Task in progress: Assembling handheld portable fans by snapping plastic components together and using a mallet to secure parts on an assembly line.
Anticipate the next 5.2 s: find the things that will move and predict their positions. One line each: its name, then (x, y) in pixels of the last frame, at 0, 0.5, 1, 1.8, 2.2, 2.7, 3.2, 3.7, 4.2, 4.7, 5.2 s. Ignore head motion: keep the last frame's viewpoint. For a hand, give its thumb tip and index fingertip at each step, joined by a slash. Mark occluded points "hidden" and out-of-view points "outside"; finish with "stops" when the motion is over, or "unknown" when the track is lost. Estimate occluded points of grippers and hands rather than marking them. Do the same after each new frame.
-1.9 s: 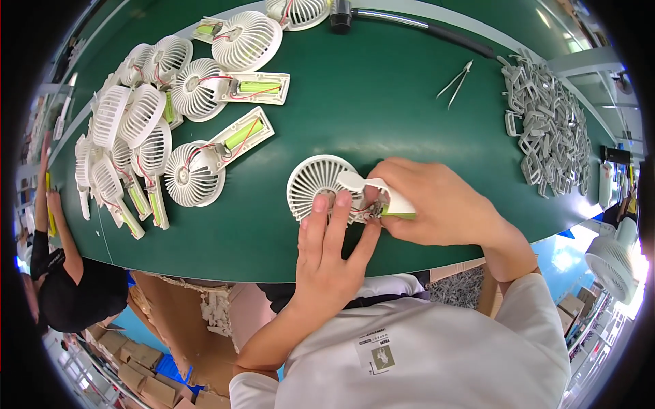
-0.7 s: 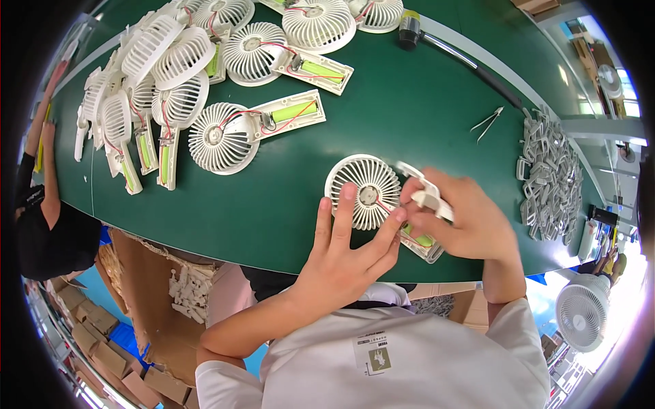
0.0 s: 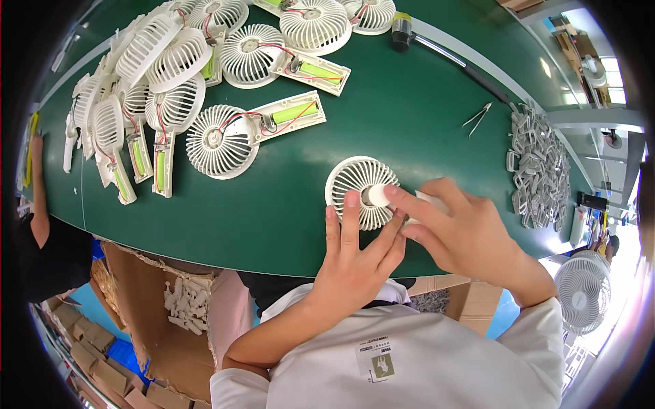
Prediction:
white handheld fan body: (379, 204) (379, 205) (380, 204) (386, 205) (383, 208) (381, 247) (389, 234) (428, 148) (398, 146) (394, 118) (363, 169)
white fan handle cover: (409, 206) (405, 211) (409, 218) (407, 221) (403, 218) (404, 251) (414, 251) (456, 159) (417, 157) (429, 144) (394, 214)
left hand: (388, 249)/(393, 228) (387, 252)/(389, 236) (358, 266)/(366, 247) (378, 227)/(391, 212) (366, 224)/(375, 169) (362, 266)/(358, 212) (367, 258)/(364, 185) (411, 187)/(412, 119) (389, 165)/(369, 115) (379, 176)/(303, 33) (218, 106)/(335, 47)
right hand: (417, 228)/(397, 189) (407, 241)/(384, 200) (411, 247)/(414, 187) (399, 240)/(396, 216) (392, 235)/(397, 208) (378, 267)/(386, 231) (399, 265)/(403, 232) (422, 180)/(420, 146) (386, 176)/(395, 149) (396, 181)/(420, 139) (370, 257)/(344, 245)

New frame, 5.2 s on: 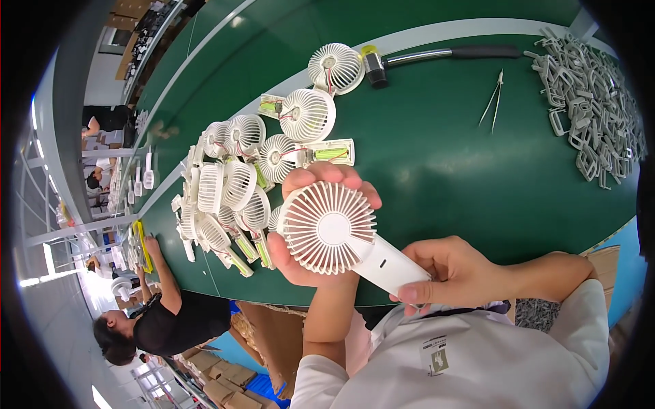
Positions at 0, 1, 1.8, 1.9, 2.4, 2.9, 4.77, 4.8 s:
white handheld fan body: (351, 243) (396, 32) (310, 3) stops
white fan handle cover: (387, 266) (429, 53) (323, 14) stops
white handheld fan body: (300, 112) (300, 112) (300, 112) (300, 112) (300, 112) (305, 131) (393, 248) (391, 248)
grey plastic clip: hidden hidden hidden (561, 121) (491, 154) (449, 184) (449, 234) (447, 234)
left hand: (256, 241)/(296, 172) (428, 205)/(386, 147) (417, 191)/(414, 182) (416, 190)/(414, 183) (367, 130)/(348, 113) (344, 164)/(305, 120) (404, 257)/(363, 228) (403, 256)/(362, 226)
right hand: (400, 292)/(390, 281) (442, 58)/(435, 80) (558, 67)/(554, 53) (564, 108)/(563, 91) (492, 156)/(486, 160) (452, 198)/(435, 161) (452, 258)/(435, 222) (451, 261)/(431, 220)

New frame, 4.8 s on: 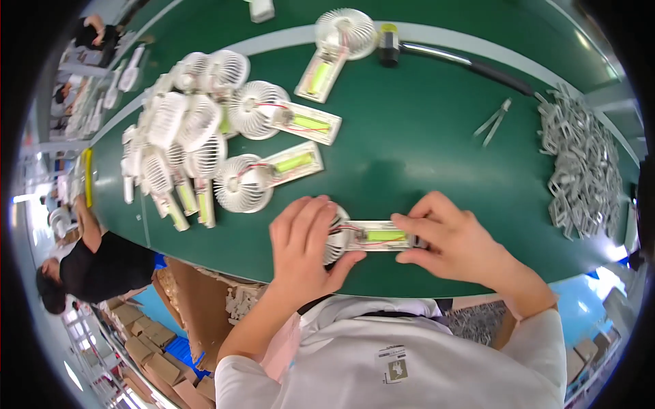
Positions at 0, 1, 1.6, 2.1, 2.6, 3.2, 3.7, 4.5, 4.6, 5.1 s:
white handheld fan body: (350, 235) (363, 224) (368, 224) (400, 218) (400, 219) (404, 220) (406, 221) (396, 228) (393, 230) (388, 231)
grey plastic clip: (418, 236) (426, 247) (426, 247) (433, 281) (432, 284) (416, 294) (407, 298) (432, 285) hidden hidden
white fan handle cover: hidden (129, 197) (540, 185) (450, 229) (455, 219) (408, 177) (403, 149) (427, 243) (421, 236) (408, 257)
left hand: (361, 247)/(327, 204) (128, 194)/(135, 194) (387, 252)/(368, 226) (391, 240)/(390, 218) (382, 257)/(411, 233) (385, 243)/(411, 228) (388, 254)/(419, 239) (392, 263)/(408, 237) (395, 263)/(410, 239) (397, 266)/(403, 241)
right hand: (409, 264)/(401, 217) (464, 195)/(458, 194) (515, 189)/(515, 175) (421, 241)/(430, 232) (427, 244)/(435, 239) (404, 197)/(411, 170) (405, 205)/(408, 176) (435, 264)/(410, 220) (423, 261)/(399, 227) (410, 276)/(390, 229)

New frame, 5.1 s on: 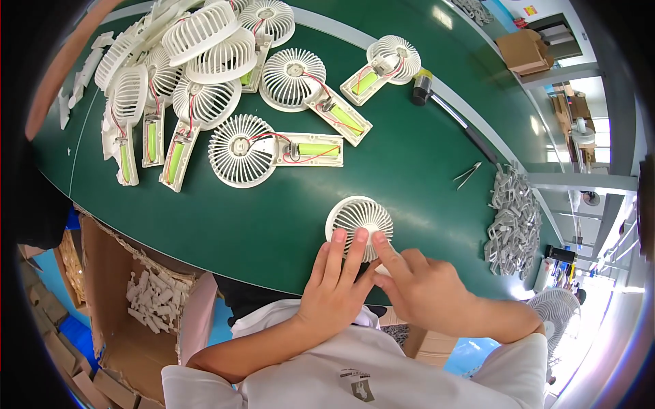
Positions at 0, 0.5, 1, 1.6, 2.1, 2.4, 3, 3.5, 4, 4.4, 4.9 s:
white handheld fan body: (368, 238) (372, 247) (371, 245) (370, 248) (362, 275) (372, 266) (464, 70) (436, 16) stops
grey plastic clip: hidden hidden hidden hidden hidden (414, 307) (484, 108) (442, 42) stops
white fan handle cover: (387, 264) (399, 269) (390, 267) (386, 264) (381, 282) (389, 292) (474, 87) (440, 30) stops
white handheld fan body: (200, 33) (200, 33) (200, 33) (200, 33) (200, 33) (200, 33) (200, 33) (200, 33) (181, 33) (190, 28) (258, 115)
left hand: (363, 272)/(375, 250) (360, 287)/(349, 266) (367, 268)/(383, 253) (359, 267)/(383, 227) (350, 289)/(357, 240) (360, 280)/(381, 220) (361, 228)/(359, 200) (70, 101)/(66, 94) (167, 44)/(175, 7) (219, 33)/outside (291, 157)/(283, 67)
right hand: (381, 282)/(379, 235) (399, 294)/(412, 246) (381, 283)/(392, 254) (375, 278)/(381, 255) (366, 294)/(375, 267) (374, 308)/(377, 288) (486, 88)/(469, 88) (475, 144)/(478, 128) (473, 239)/(477, 233) (483, 256)/(488, 251) (470, 239)/(477, 235)

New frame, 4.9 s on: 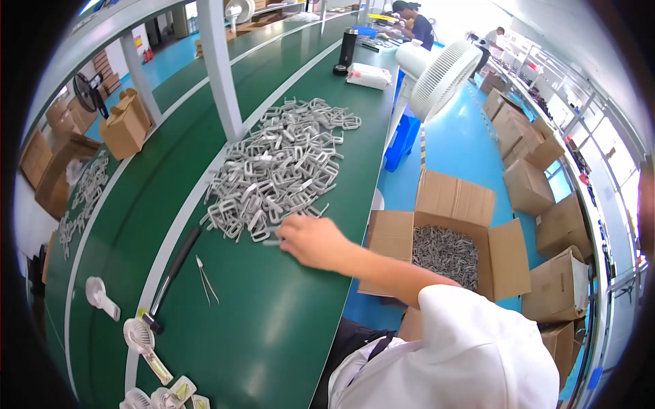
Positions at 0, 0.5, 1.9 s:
white handheld fan body: outside (251, 397) (262, 394)
grey plastic clip: (276, 240) (241, 312) (273, 352)
left hand: outside outside/(249, 401) (278, 392)/(253, 388)
right hand: (288, 247)/(284, 235) (244, 311)/(232, 297) (289, 364)/(261, 359)

